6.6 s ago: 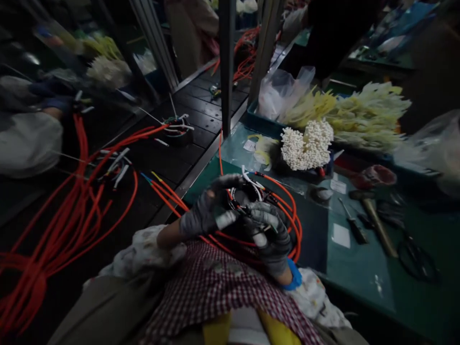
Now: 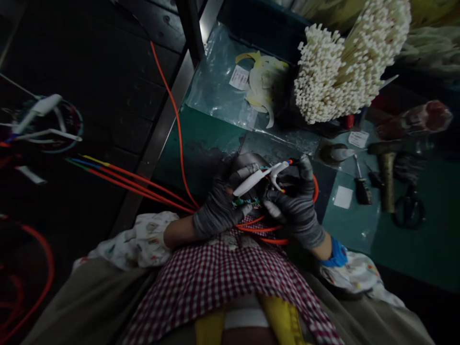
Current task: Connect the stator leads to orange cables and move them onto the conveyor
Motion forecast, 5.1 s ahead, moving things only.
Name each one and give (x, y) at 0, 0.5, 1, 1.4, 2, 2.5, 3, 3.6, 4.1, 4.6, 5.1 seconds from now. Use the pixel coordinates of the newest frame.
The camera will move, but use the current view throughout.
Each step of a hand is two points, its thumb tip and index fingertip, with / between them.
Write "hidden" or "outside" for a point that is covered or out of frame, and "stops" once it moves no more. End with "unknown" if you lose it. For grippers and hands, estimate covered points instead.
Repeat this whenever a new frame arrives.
stator with orange cables: (253, 184) (255, 185) (261, 184) (245, 185) (250, 188) (249, 188) (249, 189) (249, 189) (246, 177) (242, 167) (242, 165)
green circuit board with cable: (244, 202) (248, 204) (248, 202) (251, 202) (256, 203) (253, 203) (253, 203) (254, 201) (252, 191) (251, 182) (252, 179)
black-handled screwdriver: (361, 183) (361, 183) (361, 183) (354, 183) (286, 217) (274, 208) (273, 208) (278, 208) (353, 183) (371, 188) (371, 188)
left hand: (250, 202)/(255, 170) (247, 203)/(256, 168) (245, 194)/(250, 169) (243, 193)/(242, 166) (244, 204)/(246, 181) (245, 208)/(241, 183) (244, 207)/(239, 180) (243, 204)/(242, 180) unknown
right hand: (266, 192)/(302, 158) (258, 198)/(274, 163) (271, 199)/(272, 187) (354, 183)/(363, 172) (304, 237)/(296, 218) (281, 227)/(261, 212) (278, 226)/(256, 216) (282, 224)/(263, 218) (345, 184)/(347, 174) (264, 188)/(259, 192) (256, 185)/(252, 184)

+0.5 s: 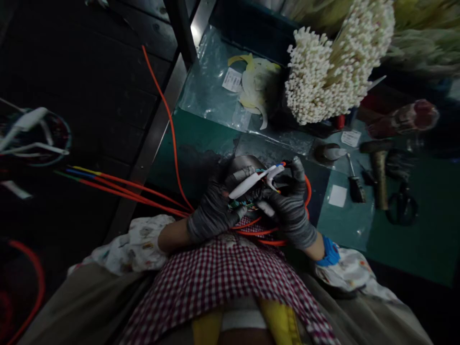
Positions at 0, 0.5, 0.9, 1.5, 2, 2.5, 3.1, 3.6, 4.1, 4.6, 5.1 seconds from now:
stator with orange cables: (249, 186) (255, 185) (239, 186) (245, 189) (243, 190) (243, 190) (243, 190) (240, 178) (236, 168) stops
green circuit board with cable: (243, 205) (242, 204) (246, 204) (250, 204) (248, 204) (247, 204) (248, 203) (247, 192) (245, 183) (246, 180) (240, 182)
black-handled screwdriver: (354, 182) (354, 182) (348, 181) (280, 217) (268, 209) (268, 209) (272, 209) (346, 181) (354, 185) stops
left hand: (242, 204)/(248, 170) (240, 196)/(243, 171) (238, 195)/(236, 168) (239, 205)/(240, 182) (240, 210)/(235, 185) (239, 209)/(232, 182) (238, 206)/(236, 181) unknown
right hand: (253, 199)/(267, 164) (265, 200)/(266, 188) (348, 180)/(356, 169) (298, 237)/(289, 218) (276, 227)/(256, 213) (273, 226)/(251, 217) (276, 224)/(258, 219) (338, 182)/(340, 173) (259, 189)/(254, 192) (251, 187)/(246, 185) (306, 151)/(304, 143)

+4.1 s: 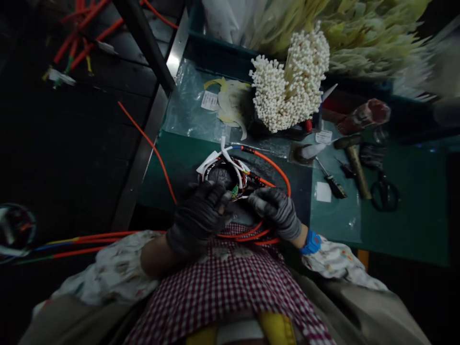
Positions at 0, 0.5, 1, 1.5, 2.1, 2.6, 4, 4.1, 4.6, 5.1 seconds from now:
stator with orange cables: (224, 179) (223, 177) (222, 179) (220, 175) (221, 174) (221, 174) (218, 174) stops
white zip tie: hidden hidden hidden hidden (250, 200) hidden (233, 195) (233, 192) hidden hidden
left hand: (230, 208)/(230, 194) (227, 199)/(230, 197) (224, 196)/(229, 195) (223, 190)/(218, 195) (225, 193)/(223, 194) (227, 195)/(225, 193) (228, 195)/(226, 194) (228, 194)/(227, 194) (224, 195)/(226, 194) (225, 191)/(226, 191)
right hand: (247, 196)/(244, 200) (239, 195)/(235, 194) (282, 155)/(279, 149) (288, 122)/(297, 123) (302, 176)/(305, 180) unknown

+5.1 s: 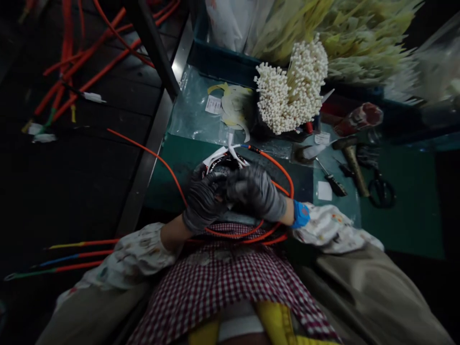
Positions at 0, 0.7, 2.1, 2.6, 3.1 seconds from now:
white zip tie: hidden hidden (276, 193) (232, 211) hidden
left hand: (231, 193)/(231, 193) (197, 189)/(211, 195) (219, 201)/(210, 195) (219, 202)/(211, 197) (219, 203)/(214, 196)
right hand: (226, 188)/(220, 194) (219, 166)/(204, 159) (300, 152)/(305, 155) (257, 226)/(240, 232) unknown

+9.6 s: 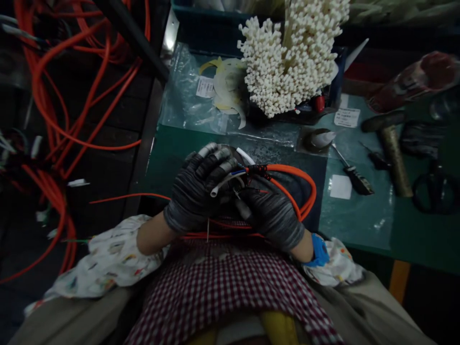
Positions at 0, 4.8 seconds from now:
stator with orange cables: (226, 182) (77, 63)
left hand: (231, 185)/(237, 164) (132, 103)/(112, 78)

